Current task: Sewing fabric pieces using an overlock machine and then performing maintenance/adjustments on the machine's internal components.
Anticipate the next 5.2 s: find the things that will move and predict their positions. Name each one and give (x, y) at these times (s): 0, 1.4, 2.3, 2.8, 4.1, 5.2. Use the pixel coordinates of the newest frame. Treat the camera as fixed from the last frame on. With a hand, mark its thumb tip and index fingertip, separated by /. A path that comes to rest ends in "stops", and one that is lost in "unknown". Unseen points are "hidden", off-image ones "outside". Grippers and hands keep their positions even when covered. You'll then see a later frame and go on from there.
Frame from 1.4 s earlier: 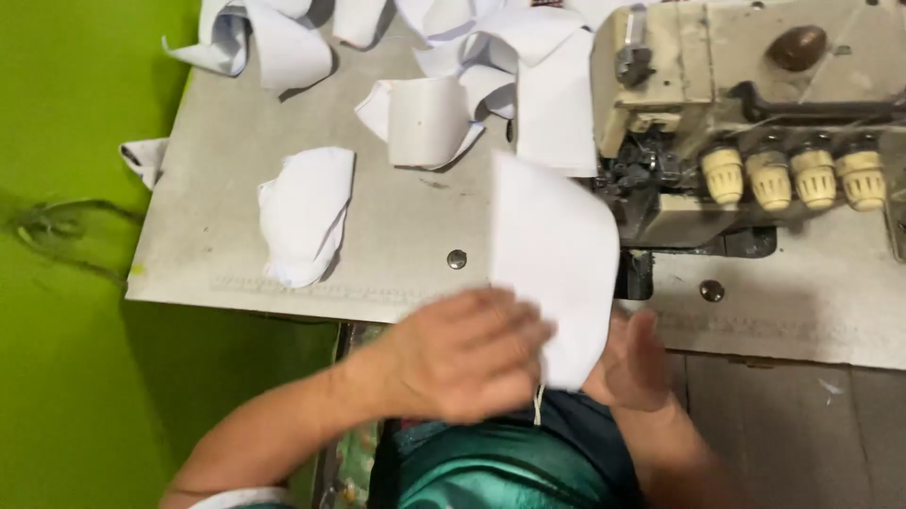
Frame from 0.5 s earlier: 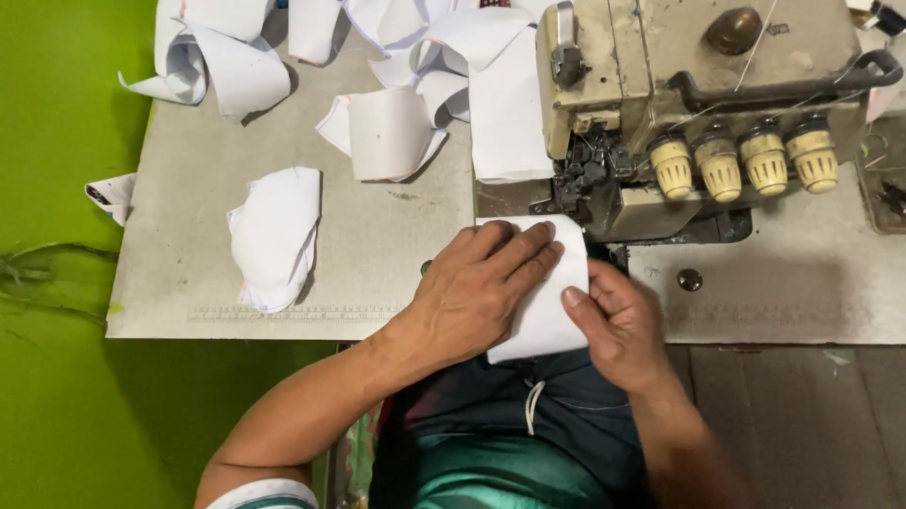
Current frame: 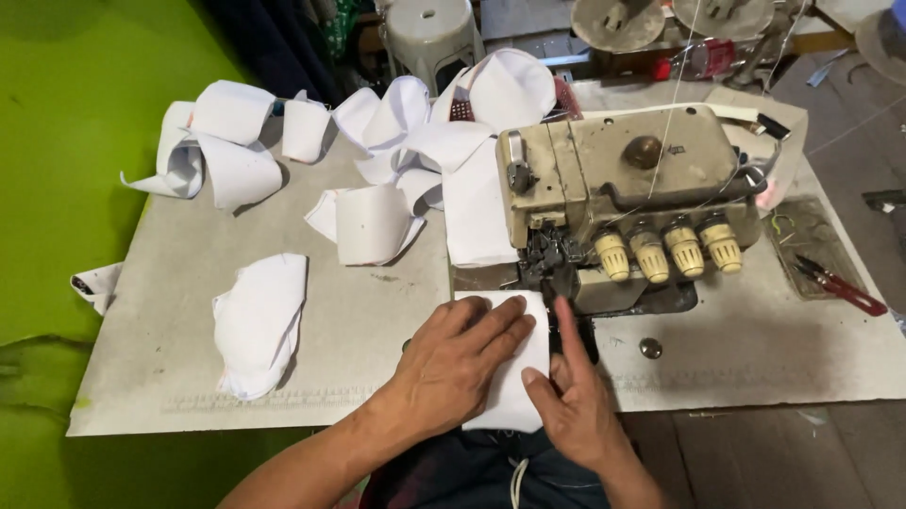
white fabric piece: (510, 361) (507, 351) (483, 282) (477, 248) (473, 208) (473, 208)
white fabric piece: (260, 322) (260, 322) (260, 322) (260, 322) (258, 316) (459, 369)
left hand: (496, 347)/(529, 317) (488, 330)/(522, 299) (526, 342)/(525, 322) (492, 338)/(521, 289) (253, 261)/(249, 270) (449, 294)/(460, 294)
right hand: (529, 372)/(566, 297) (536, 419)/(529, 461) (541, 352)/(527, 394) (544, 335)/(531, 365) (798, 284)/(802, 263) (493, 360)/(488, 358)

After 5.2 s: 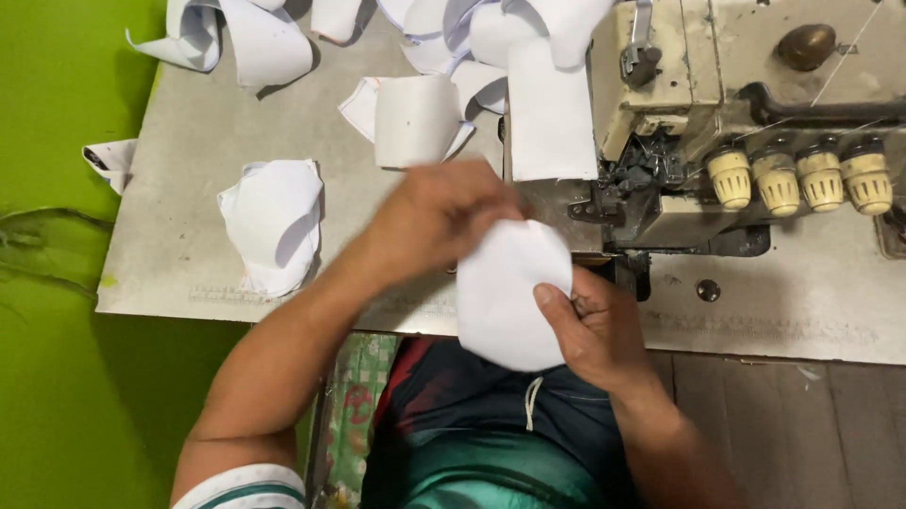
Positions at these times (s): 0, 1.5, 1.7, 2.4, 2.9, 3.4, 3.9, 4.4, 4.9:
white fabric piece: (514, 294) (572, 286) (570, 288) (573, 234) (556, 192) (552, 128) stops
white fabric piece: (272, 223) (272, 223) (272, 223) (272, 223) (272, 223) (272, 223) (271, 231) (258, 173) (547, 316)
left hand: (513, 212)/(526, 213) (548, 261)/(592, 224) (550, 260)/(591, 224) (579, 249)/(593, 222) (555, 275)/(590, 229) (558, 177)/(588, 149) (291, 213)/(272, 164) (263, 135)/(262, 121) (506, 393)/(518, 382)
right hand: (543, 289)/(534, 286) (585, 333)/(572, 319) (584, 342)/(572, 375) (597, 288)/(579, 334) (601, 265)/(575, 299) (615, 281)/(589, 312) (611, 289)/(589, 303) (584, 303)/(564, 322) (599, 273)/(529, 244)

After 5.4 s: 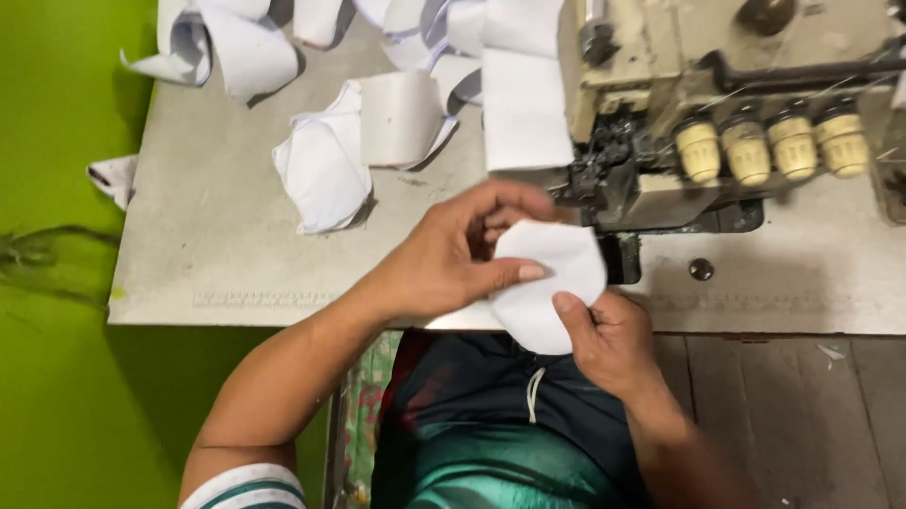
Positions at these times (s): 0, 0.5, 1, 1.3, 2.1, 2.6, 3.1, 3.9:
white fabric piece: (549, 283) (539, 276) (553, 268) (551, 265) (553, 275) (557, 272) (551, 231) (541, 201)
left hand: (541, 272)/(548, 201) (551, 227)/(562, 213) (554, 242)/(570, 222) (544, 246)/(563, 222) (526, 237)/(571, 215) (527, 237)/(568, 210) (547, 204)/(563, 176) (564, 255)/(573, 210)
right hand: (568, 302)/(561, 303) (573, 269)/(582, 224) (574, 280)/(622, 217) (574, 271)/(583, 228) (572, 324)/(563, 370) (586, 324)/(573, 379) (579, 273)/(567, 325) (581, 259)/(568, 315)

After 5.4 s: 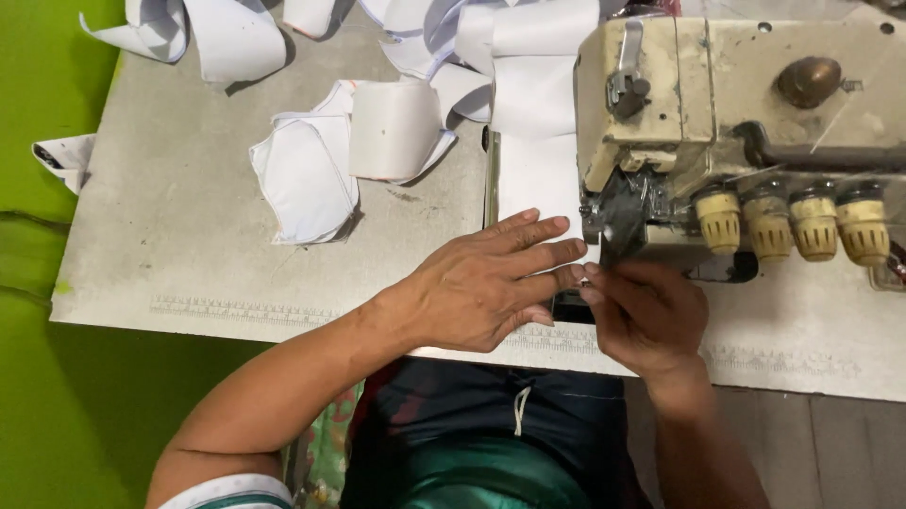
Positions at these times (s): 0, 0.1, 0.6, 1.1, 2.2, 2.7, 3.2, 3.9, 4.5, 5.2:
white fabric piece: (542, 205) (538, 198) (534, 162) (536, 145) stops
white fabric piece: (304, 177) (304, 177) (304, 177) (306, 200) (211, 209) (206, 190) (202, 149) (544, 351) (539, 316) (554, 320)
left hand: (563, 326)/(588, 275) (552, 324)/(582, 262) (548, 219)/(561, 196) (358, 134)/(359, 105) (211, 182)/(190, 134) (158, 133)/(146, 132) (152, 157)/(157, 145) (576, 328)/(575, 319) (567, 294)/(583, 280) (553, 274)/(581, 253)
right hand: (588, 285)/(590, 268) (589, 286)/(594, 267) (617, 284)/(611, 279) (589, 295)/(590, 294) (605, 278)/(605, 288) (619, 288)/(622, 289) (511, 358)/(448, 336) (566, 344)/(561, 333) (561, 340)/(553, 349) (578, 349)/(599, 390)

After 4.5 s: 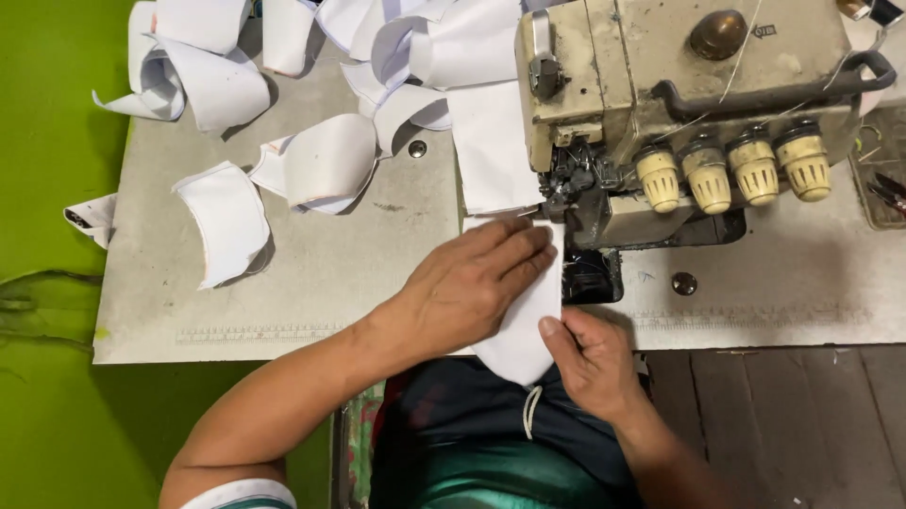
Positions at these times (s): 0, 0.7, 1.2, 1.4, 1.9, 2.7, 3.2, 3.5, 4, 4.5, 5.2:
white fabric piece: (521, 300) (527, 300) (532, 295) (520, 270) (518, 235) (513, 202) (492, 141) stops
white fabric piece: (224, 222) (224, 222) (224, 222) (224, 222) (224, 222) (224, 222) (224, 222) (229, 228) (213, 205) (476, 318) (510, 311)
left hand: (533, 272)/(551, 258) (520, 256)/(543, 231) (537, 261)/(538, 227) (528, 237)/(534, 209) (542, 312)/(551, 264) (538, 252)/(540, 206) (501, 156)/(515, 130) (223, 174)/(205, 158) (169, 188)/(157, 203) (399, 408)/(387, 342) (438, 249)/(426, 183)
right hand: (554, 323)/(549, 333) (559, 326)/(588, 364) (567, 342)/(555, 389) (559, 310)/(547, 363) (564, 312)/(551, 353) (567, 280)/(541, 307) (570, 292)/(547, 310) (572, 293)/(553, 315) (534, 326)/(515, 341) (481, 327)/(491, 330) (543, 317)/(530, 329)

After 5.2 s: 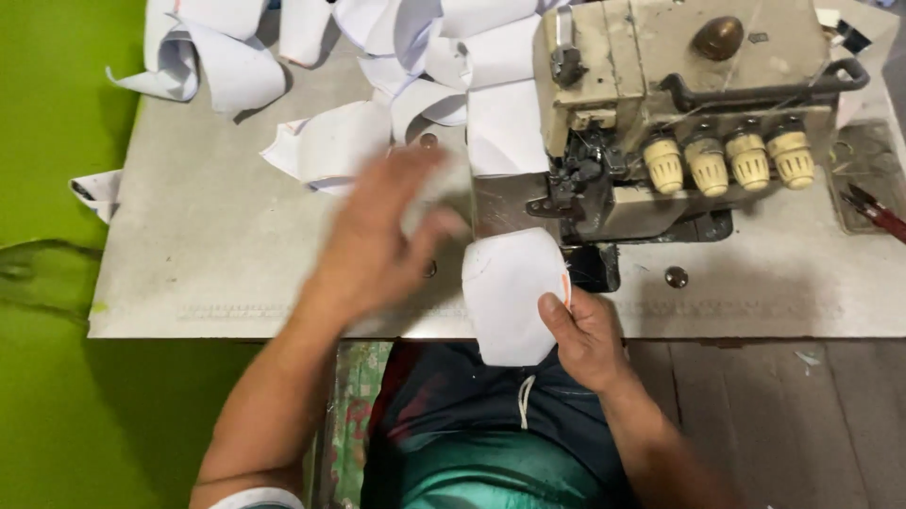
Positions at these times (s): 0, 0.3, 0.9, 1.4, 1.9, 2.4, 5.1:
white fabric piece: (515, 296) (514, 310) (534, 290) (535, 288) (544, 287) (549, 263) (492, 123)
curled white fabric piece: (343, 141) (343, 141) (343, 141) (343, 141) (343, 141) (343, 141) (287, 101)
left hand: (458, 220)/(451, 157) (526, 273)/(548, 239) (559, 223)/(571, 204) (515, 254)/(558, 230) (529, 245)/(557, 227) (548, 218)/(555, 204) (192, 94)/(188, 102)
right hand: (548, 300)/(533, 314) (592, 271)/(569, 278) (566, 305)/(555, 321) (560, 322)/(581, 358) (569, 324)/(555, 370) (572, 301)/(555, 343) (623, 394)/(622, 401)

